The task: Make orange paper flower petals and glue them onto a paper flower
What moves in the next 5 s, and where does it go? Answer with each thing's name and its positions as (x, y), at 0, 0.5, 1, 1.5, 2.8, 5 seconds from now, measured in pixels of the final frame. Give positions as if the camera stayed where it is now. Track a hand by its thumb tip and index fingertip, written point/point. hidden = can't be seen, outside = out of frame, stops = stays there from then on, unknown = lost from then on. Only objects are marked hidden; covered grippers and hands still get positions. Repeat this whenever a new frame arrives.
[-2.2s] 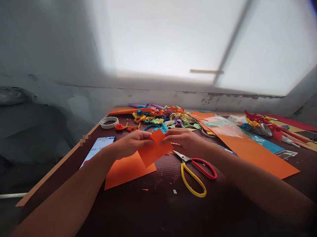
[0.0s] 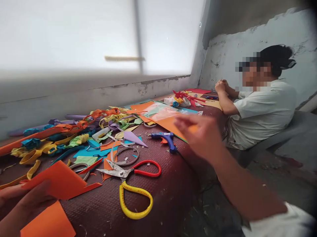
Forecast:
blue hot glue gun: (165, 138) (167, 135) (170, 128) (118, 123) hidden (121, 176)
large orange paper flower: hidden hidden (6, 217) (6, 217) (26, 217) (29, 231)
right hand: (171, 119)/(172, 119) (173, 141)/(176, 146) (164, 140)/(166, 137) (100, 135)/(114, 135) unknown

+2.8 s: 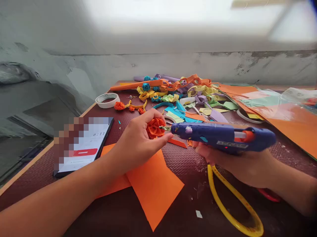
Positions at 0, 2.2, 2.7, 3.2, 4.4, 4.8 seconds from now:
blue hot glue gun: hidden (225, 151) (225, 153) (226, 158) (238, 158) (240, 155)
large orange paper flower: (156, 128) (158, 139) (159, 139) (159, 139) (159, 138) (159, 137)
left hand: (172, 137)/(166, 127) (168, 145)/(171, 141) (167, 145)/(170, 141) (167, 147)/(169, 142) (167, 144)/(167, 139) (168, 142)/(168, 137)

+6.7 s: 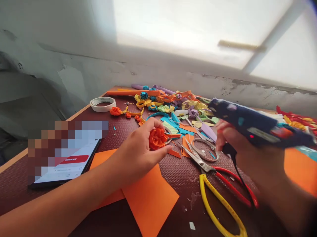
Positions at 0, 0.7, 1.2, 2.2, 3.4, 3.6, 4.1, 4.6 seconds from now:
blue hot glue gun: (258, 128) (269, 143) (290, 142) (263, 163) stops
large orange paper flower: (158, 138) (152, 131) (151, 129) (142, 123) (163, 159) (161, 150) (159, 148) (159, 138)
small orange paper petal: (128, 116) (128, 116) (128, 116) hidden (122, 110) (153, 95) (161, 144) hidden
left hand: (171, 145)/(164, 136) (172, 137)/(159, 129) (170, 134)/(157, 126) (163, 128)/(155, 123) (166, 168)/(171, 161) (168, 156)/(169, 149) (166, 155)/(168, 151) (171, 147)/(164, 138)
right hand: (218, 128)/(223, 136) (273, 156)/(265, 137) (285, 149)/(289, 140) (247, 133)/(261, 145) (125, 112)/(122, 109) (151, 105)/(150, 102) (168, 153)/(161, 155) (171, 141)/(172, 142)

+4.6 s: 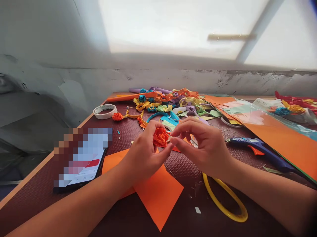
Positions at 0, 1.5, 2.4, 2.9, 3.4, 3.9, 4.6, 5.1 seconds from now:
large orange paper flower: (160, 137) (164, 144) (160, 147) (161, 148) (161, 145) (160, 145) (160, 148) (160, 146)
left hand: (172, 144)/(165, 136) (171, 147)/(172, 145) (168, 150)/(166, 153) (169, 150)/(170, 153) (167, 146)/(167, 149) (165, 149)/(166, 153) (166, 153)/(165, 157) (167, 149)/(167, 150)
right hand: (171, 138)/(172, 139) (173, 143)/(170, 149) (170, 148)/(166, 152) (169, 148)/(168, 150) (167, 142)/(163, 146) (169, 144)/(167, 153) (168, 149)/(173, 159) (172, 146)/(170, 151)

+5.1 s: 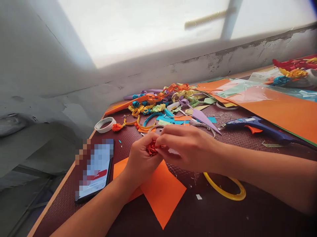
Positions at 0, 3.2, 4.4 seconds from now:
small orange paper square: (163, 193) (154, 162) (150, 157)
large orange paper flower: (152, 148) (126, 131) (126, 131)
left hand: (162, 149)/(161, 150) outside/(108, 214) (138, 167)/(147, 159)
right hand: (162, 146)/(162, 151) (162, 165)/(160, 164) (164, 178)/(145, 173)

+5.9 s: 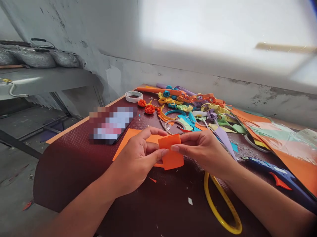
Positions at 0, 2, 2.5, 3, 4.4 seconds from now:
small orange paper square: (171, 152) (141, 169) (144, 151) (145, 153) (126, 121)
scissors with red and yellow handles: (220, 196) (220, 196) (220, 196) (226, 195) (197, 183)
left hand: (173, 148)/(166, 137) (138, 144)/(134, 146) (140, 156)/(145, 150) (128, 150)/(148, 151) (138, 122)/(126, 135)
right hand: (170, 153)/(168, 146) (188, 146)/(191, 153) (228, 193)/(259, 192) (242, 217)/(241, 201) (210, 177)/(187, 206)

